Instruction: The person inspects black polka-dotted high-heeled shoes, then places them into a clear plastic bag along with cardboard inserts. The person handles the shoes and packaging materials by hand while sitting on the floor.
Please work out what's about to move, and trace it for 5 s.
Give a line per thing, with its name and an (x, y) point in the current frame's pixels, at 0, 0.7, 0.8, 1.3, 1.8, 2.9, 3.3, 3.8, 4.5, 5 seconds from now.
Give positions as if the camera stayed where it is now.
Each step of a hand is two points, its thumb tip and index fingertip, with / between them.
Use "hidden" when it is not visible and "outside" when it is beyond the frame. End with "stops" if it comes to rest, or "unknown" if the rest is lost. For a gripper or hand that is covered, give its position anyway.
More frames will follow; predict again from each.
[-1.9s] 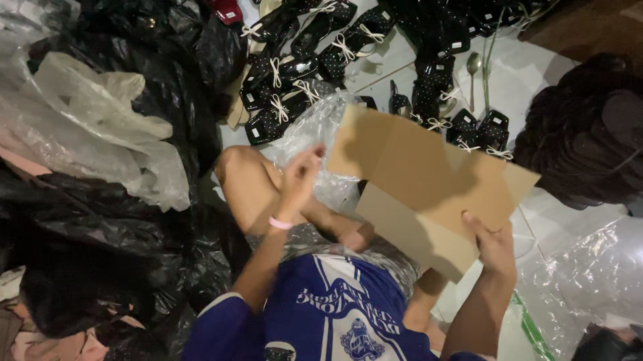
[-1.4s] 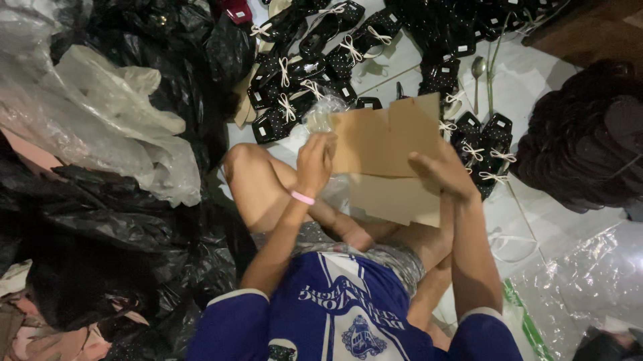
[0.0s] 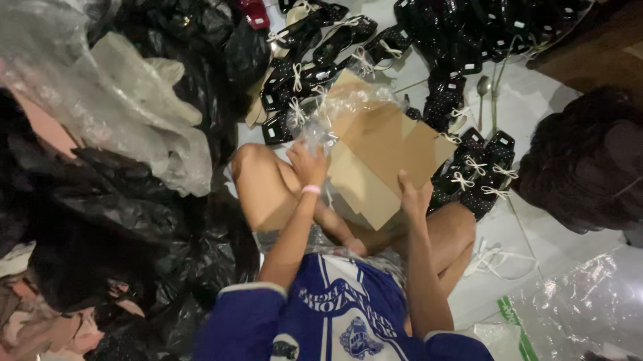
brown cardboard insert: (384, 155) (389, 161) (386, 164) (392, 197) (363, 174) (356, 152) (382, 183) (398, 197) (389, 194) (401, 182)
clear plastic bag: (337, 115) (356, 166) (355, 160) (339, 171) (348, 144) (346, 173) (371, 203) (375, 205) (374, 209) (377, 196)
left hand: (320, 148)/(303, 142) (349, 222)/(337, 200) (357, 191)/(334, 160) (384, 119)/(371, 99) (405, 127)/(399, 128) (345, 244)/(351, 242) (300, 162)/(279, 132) (348, 175)/(348, 139) (339, 172)/(347, 158) (350, 138)/(350, 128)
right hand: (403, 174)/(409, 166) (402, 184)/(409, 176) (404, 191)/(411, 183) (407, 214)/(412, 205) (385, 189)/(390, 179) (382, 172)/(387, 167) (432, 213)/(438, 198) (429, 218)/(441, 199) (435, 210)/(440, 199) (446, 205)/(447, 194)

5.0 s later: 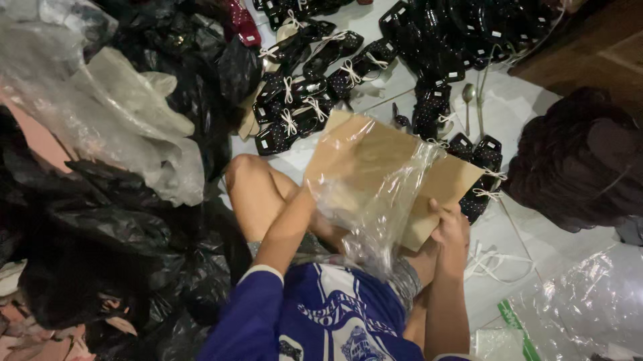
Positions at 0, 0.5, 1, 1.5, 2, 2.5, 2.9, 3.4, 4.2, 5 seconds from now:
brown cardboard insert: (390, 180) (355, 163) (307, 168) (301, 188) (358, 171) (355, 155) (345, 154) (345, 153) (347, 159) (339, 162)
clear plastic bag: (367, 196) (339, 172) (300, 181) (302, 186) (351, 177) (356, 166) (347, 163) (347, 162) (356, 171) (345, 171)
left hand: (338, 139)/(338, 131) (351, 181)/(334, 154) (279, 169)/(282, 163) (308, 156)/(313, 142) (370, 148)/(388, 145) (322, 151)/(301, 142) (309, 168)/(315, 148) (295, 171)/(296, 148) (352, 242)/(357, 237) (299, 146)/(302, 135)
right hand: (434, 201)/(435, 190) (382, 172)/(385, 154) (318, 171)/(309, 145) (319, 195)/(303, 162) (357, 168)/(358, 155) (369, 158)/(370, 131) (354, 156)/(357, 129) (359, 154)/(365, 127) (361, 152)/(367, 127) (357, 166)/(363, 138)

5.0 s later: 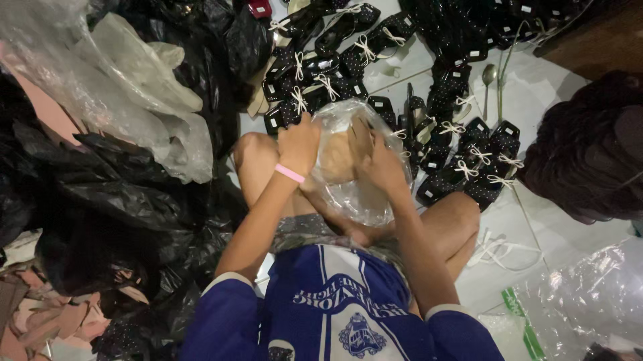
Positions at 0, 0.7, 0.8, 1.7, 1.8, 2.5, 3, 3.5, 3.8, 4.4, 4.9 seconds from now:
brown cardboard insert: (350, 150) (356, 143) (356, 147) (356, 165) (356, 165) (356, 165) (356, 165) (356, 156) (345, 157) (336, 161) (335, 160)
clear plastic bag: (357, 162) (358, 152) (362, 152) (404, 158) (405, 157) (366, 170) (365, 167) (367, 168) (355, 170) (347, 167) (343, 167)
black polka-dot shoe: (393, 174) (393, 174) (393, 174) (393, 174) (393, 174) (400, 174) (391, 173) (400, 174) (386, 172) (386, 172) (379, 162)
nested pair of black polka-dot shoes: (417, 130) (417, 130) (417, 130) (417, 130) (417, 130) (417, 130) (417, 130) (417, 130) (407, 139) (399, 145) (397, 132)
left hand: (310, 135)/(314, 124) (372, 191)/(374, 169) (382, 205)/(384, 181) (400, 214)/(408, 193) (410, 217)/(418, 196) (345, 227)/(347, 223) (355, 236)/(349, 217) (383, 204)/(401, 175) (371, 208)/(380, 182) (357, 211)/(369, 180) (357, 214)/(367, 176)
right hand: (369, 157)/(377, 129) (370, 169)/(377, 138) (378, 170)/(385, 143) (496, 196)/(519, 195) (492, 193)/(519, 191) (398, 182)/(411, 168) (384, 188)/(391, 171) (386, 211)/(394, 193) (386, 203)/(404, 183) (424, 227)/(429, 206) (389, 171)/(385, 155)

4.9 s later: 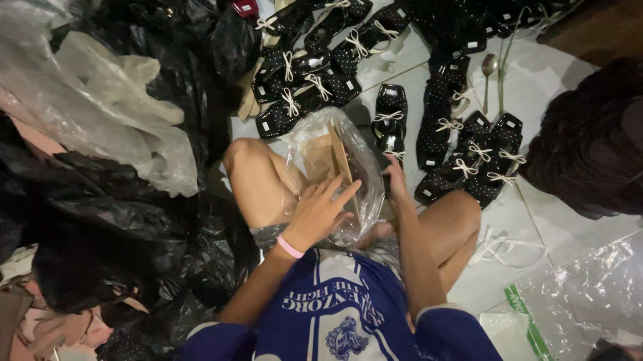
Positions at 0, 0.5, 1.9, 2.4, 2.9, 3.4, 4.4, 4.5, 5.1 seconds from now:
brown cardboard insert: (330, 160) (328, 161) (321, 166) (322, 165) (322, 168) (317, 170) (283, 182) stops
clear plastic bag: (334, 172) (328, 173) (317, 178) (320, 178) (318, 180) (313, 180) (281, 184) stops
black polka-dot shoe: (375, 124) (375, 124) (375, 124) hidden hidden hidden (353, 159) (354, 158) (345, 155)
black polka-dot shoe: (370, 165) (362, 161) (372, 142) (362, 158) (357, 153) (356, 153) (376, 184) (368, 189) (354, 185)
left hand: (349, 219)/(357, 181) (349, 217)/(355, 180) (330, 223)/(339, 187) (331, 223)/(342, 187) (340, 222)/(344, 187) (341, 221)/(345, 185) (360, 174)/(341, 142) (356, 173)/(323, 141) (336, 162)/(321, 139)
right hand: (383, 170)/(379, 153) (357, 159)/(378, 145) (357, 173)/(385, 152) (357, 190)/(376, 158) (353, 170)/(377, 155) (357, 172)/(376, 159) (407, 176)/(399, 156) (404, 176)/(396, 150) (365, 205)/(393, 152)

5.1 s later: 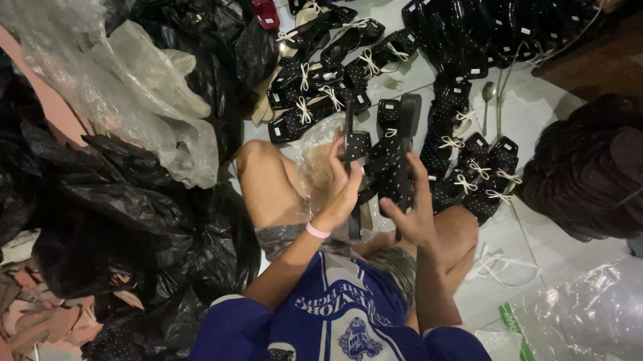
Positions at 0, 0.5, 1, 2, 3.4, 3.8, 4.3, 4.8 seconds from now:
brown cardboard insert: (321, 168) (321, 168) (321, 168) (321, 168) (321, 168) (321, 168) (321, 168) (364, 139)
clear plastic bag: (321, 165) (321, 165) (321, 165) (321, 165) (326, 157) (326, 146) (357, 161) (354, 165)
black polka-dot shoe: (355, 162) (342, 151) (343, 161) (366, 160) (335, 169) hidden hidden hidden
black polka-dot shoe: (400, 160) (374, 167) (371, 167) (385, 161) (337, 168) (329, 159) (337, 162) (342, 176)
left hand: (356, 161)/(341, 139) (370, 183)/(334, 141) (373, 209)/(346, 154) (330, 169)/(312, 143) (326, 184)/(319, 148) (318, 183)/(316, 147) (308, 146)/(309, 145) (323, 146)/(322, 149)
right hand: (382, 202)/(412, 154) (369, 216)/(379, 175) (363, 204)/(378, 164) (388, 200)/(402, 165) (337, 183)/(348, 165) (334, 180)/(351, 161) (410, 132)/(399, 134) (356, 135)/(350, 136)

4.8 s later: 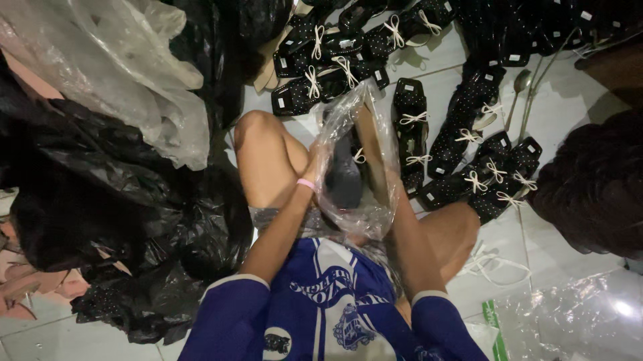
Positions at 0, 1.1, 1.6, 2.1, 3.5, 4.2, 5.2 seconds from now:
brown cardboard insert: (374, 150) (383, 157) (384, 154) (391, 150) (404, 134) (382, 154) (382, 154)
clear plastic bag: (358, 160) (365, 163) (365, 161) (373, 157) (379, 151) (363, 154) (384, 167)
black polka-dot shoe: (344, 165) (347, 159) (349, 160) (351, 150) (349, 136) (339, 138) (369, 167)
left hand: (327, 130)/(326, 132) (352, 159)/(325, 128) (353, 154)/(324, 126) (343, 159)/(326, 136) (378, 154)/(363, 131) (331, 185)/(331, 156) (342, 185)/(344, 163)
right hand: (364, 125)/(358, 125) (369, 137)/(363, 133) (369, 146)/(364, 140) (374, 150)/(370, 145) (392, 192)/(386, 163) (319, 170)/(350, 144) (400, 217)/(395, 196)

